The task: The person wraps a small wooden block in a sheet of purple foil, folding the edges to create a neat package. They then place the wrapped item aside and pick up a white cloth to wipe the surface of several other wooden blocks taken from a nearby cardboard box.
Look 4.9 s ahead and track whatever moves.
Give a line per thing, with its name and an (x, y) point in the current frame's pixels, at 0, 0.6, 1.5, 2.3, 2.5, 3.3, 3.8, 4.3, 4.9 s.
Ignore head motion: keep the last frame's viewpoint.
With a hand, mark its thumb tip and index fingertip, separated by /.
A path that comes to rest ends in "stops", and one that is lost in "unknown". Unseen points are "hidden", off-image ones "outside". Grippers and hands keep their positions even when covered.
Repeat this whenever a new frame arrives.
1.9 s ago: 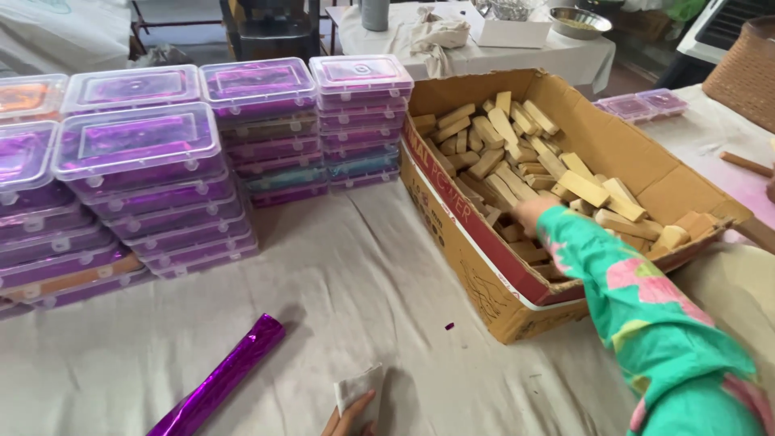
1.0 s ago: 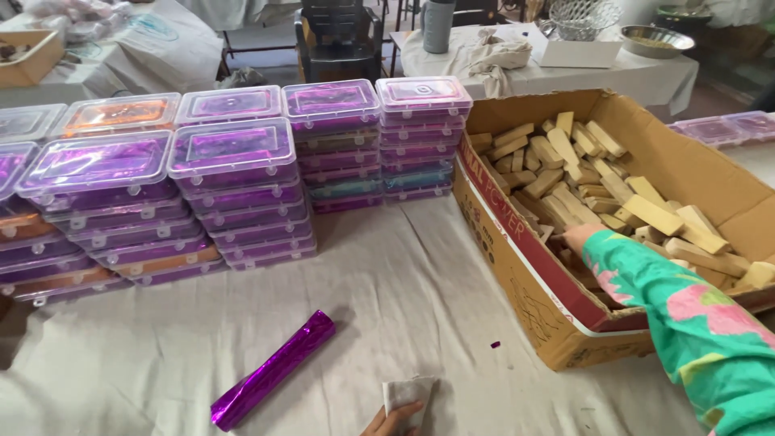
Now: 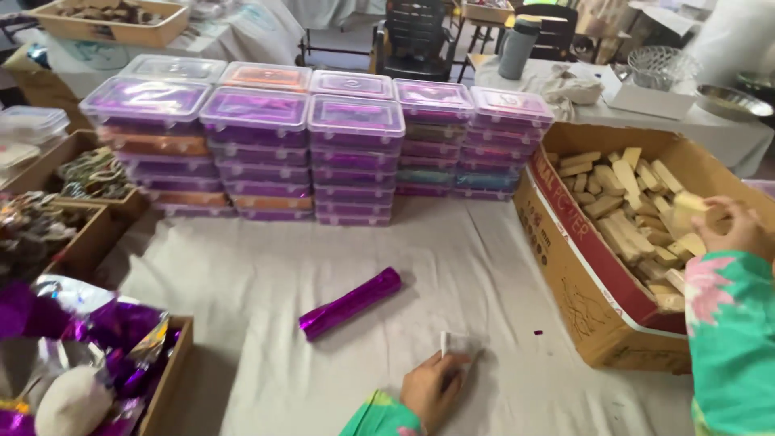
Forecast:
white cloth: (455, 345) (318, 285) (359, 302) (419, 337) (432, 325) (407, 332) (409, 341) (415, 336) (405, 345)
pale wooden block: (690, 218) (403, 331) (381, 369) (383, 351) (409, 351) (406, 342) (405, 346) (402, 355) (401, 356)
pale wooden block: (695, 203) (403, 318) (390, 350) (390, 350) (398, 349) stops
left hand: (459, 379)/(466, 360) (343, 307)/(336, 290) (361, 323)/(354, 303) (360, 355)/(363, 326) (394, 358)/(391, 320) (408, 361)/(391, 309) (409, 360)/(384, 305) (406, 363)/(378, 304) (404, 363)/(378, 305)
right hand: (684, 231)/(699, 214) (424, 333)/(427, 316) (400, 352)/(408, 315) (434, 341)/(419, 333) (443, 335)/(428, 321) (414, 357)/(402, 351) (407, 361)/(407, 359) (419, 353)/(414, 344) (416, 361)/(407, 349)

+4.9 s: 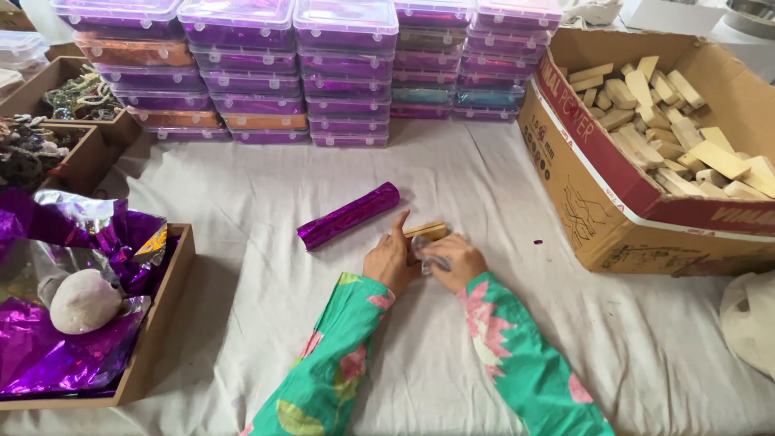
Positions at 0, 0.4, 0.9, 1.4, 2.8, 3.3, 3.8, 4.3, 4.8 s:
white cloth: (423, 248) (445, 238) (441, 255) (463, 244) (444, 260) (429, 258) stops
pale wooden block: (420, 254) (427, 251) (433, 248) (435, 249) (443, 238) stops
left hand: (421, 264)/(400, 209) (426, 263)/(403, 208) (424, 265)/(403, 211) (426, 264)/(409, 212) (425, 264)/(415, 218) stops
right hand: (432, 263)/(425, 251) (457, 252)/(441, 242) (443, 257)/(439, 244) (462, 234)/(458, 221) (448, 258)/(438, 242) (434, 265)/(423, 252) stops

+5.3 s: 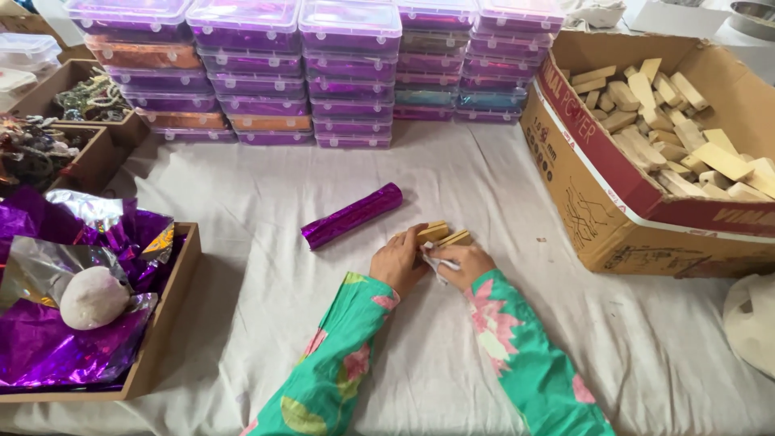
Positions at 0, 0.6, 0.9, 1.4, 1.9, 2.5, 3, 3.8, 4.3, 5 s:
white cloth: (437, 259) (435, 260) (471, 244) (452, 248) (475, 229) (460, 239) (455, 239) stops
pale wooden block: (452, 240) (451, 239) (446, 247) (435, 243) (440, 241) (434, 245) stops
right hand: (438, 265)/(430, 251) (439, 265)/(429, 249) (477, 243)/(469, 224) (459, 245)/(450, 232) (478, 228)/(486, 205) (465, 245)/(454, 231) (466, 249)/(452, 231) (460, 248)/(444, 235) (465, 247)/(448, 232) (466, 247)/(449, 234)

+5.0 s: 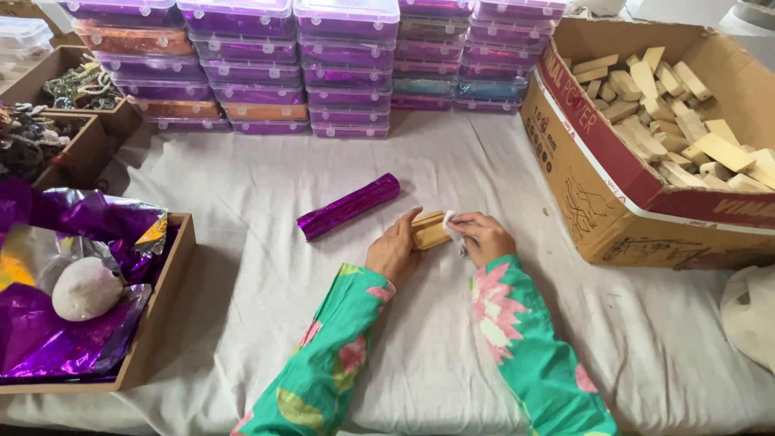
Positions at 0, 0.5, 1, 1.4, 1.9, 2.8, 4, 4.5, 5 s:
white cloth: (453, 228) (438, 237) (425, 238) (449, 223) (464, 227) (445, 231) (463, 231) (468, 233) (470, 229)
pale wooden block: (431, 236) (425, 238) (450, 225) (432, 236) (437, 233) stops
left hand: (424, 254)/(416, 208) (424, 254)/(420, 209) (420, 251)/(420, 209) (425, 255)/(420, 209) (426, 254)/(423, 221) (430, 255)/(426, 226) (428, 253)/(419, 213) stops
right hand: (466, 238)/(449, 224) (451, 248)/(436, 237) (438, 249)/(427, 240) (465, 237)/(448, 226) (474, 233)/(460, 217) (455, 243)/(445, 234) (468, 236)/(459, 222) (476, 235)/(463, 215) (478, 235)/(465, 220)

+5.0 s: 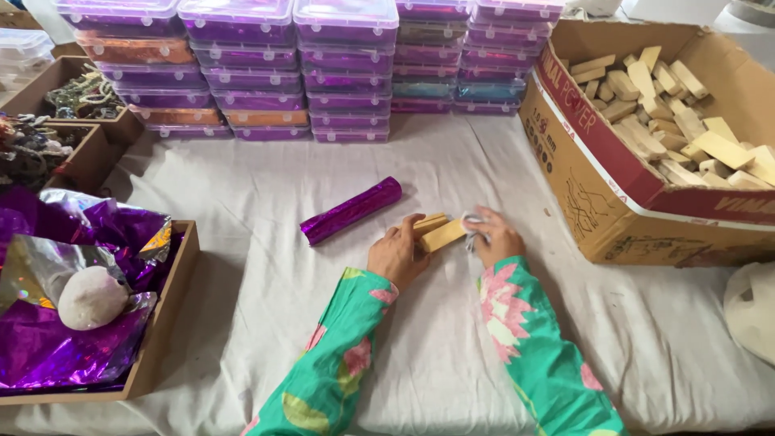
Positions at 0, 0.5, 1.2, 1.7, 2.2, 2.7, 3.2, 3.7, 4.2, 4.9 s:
white cloth: (471, 230) (449, 239) (457, 241) (465, 242) (468, 237) (462, 238) (438, 241) (456, 242) (461, 242) (436, 250)
left hand: (430, 255)/(419, 215) (422, 252)/(415, 213) (424, 247)/(416, 213) (425, 251)/(416, 216) (427, 251)/(416, 227) (425, 252)/(416, 226) (428, 253)/(415, 229) (435, 252)/(420, 234) (426, 254)/(419, 232) (423, 251)/(417, 224)
right hand: (479, 237)/(466, 221) (457, 247)/(436, 229) (466, 244)/(449, 222) (473, 241)/(455, 217) (476, 240)/(460, 216) (466, 242)/(450, 220) (449, 251)/(431, 238) (462, 238)/(445, 221) (469, 236)/(456, 221) (447, 251)/(430, 234)

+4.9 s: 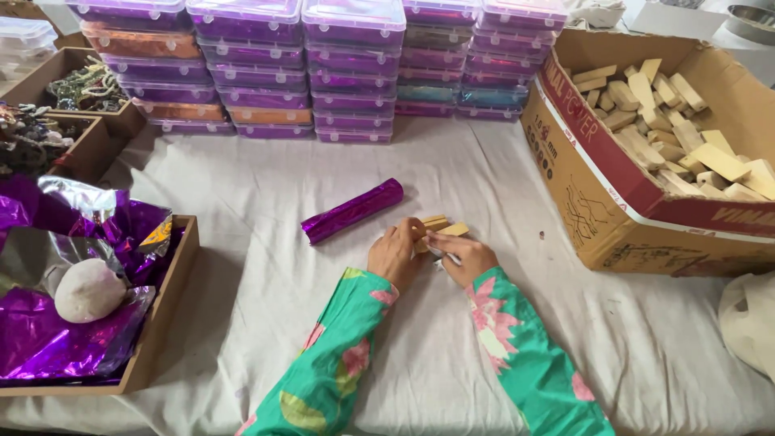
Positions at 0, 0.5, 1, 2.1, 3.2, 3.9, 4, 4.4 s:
white cloth: (436, 253) (452, 235) (454, 230) (460, 235) (449, 236) (431, 246) stops
pale wooden block: (447, 233) (432, 242) (434, 239) (437, 239) (432, 242) (449, 231) stops
right hand: (447, 254)/(430, 237) (458, 248)/(443, 236) (461, 242)/(449, 227) (473, 240)/(459, 227) (464, 240)/(452, 230) (437, 256)/(425, 245) (444, 253)/(433, 241) (445, 252)/(431, 240)

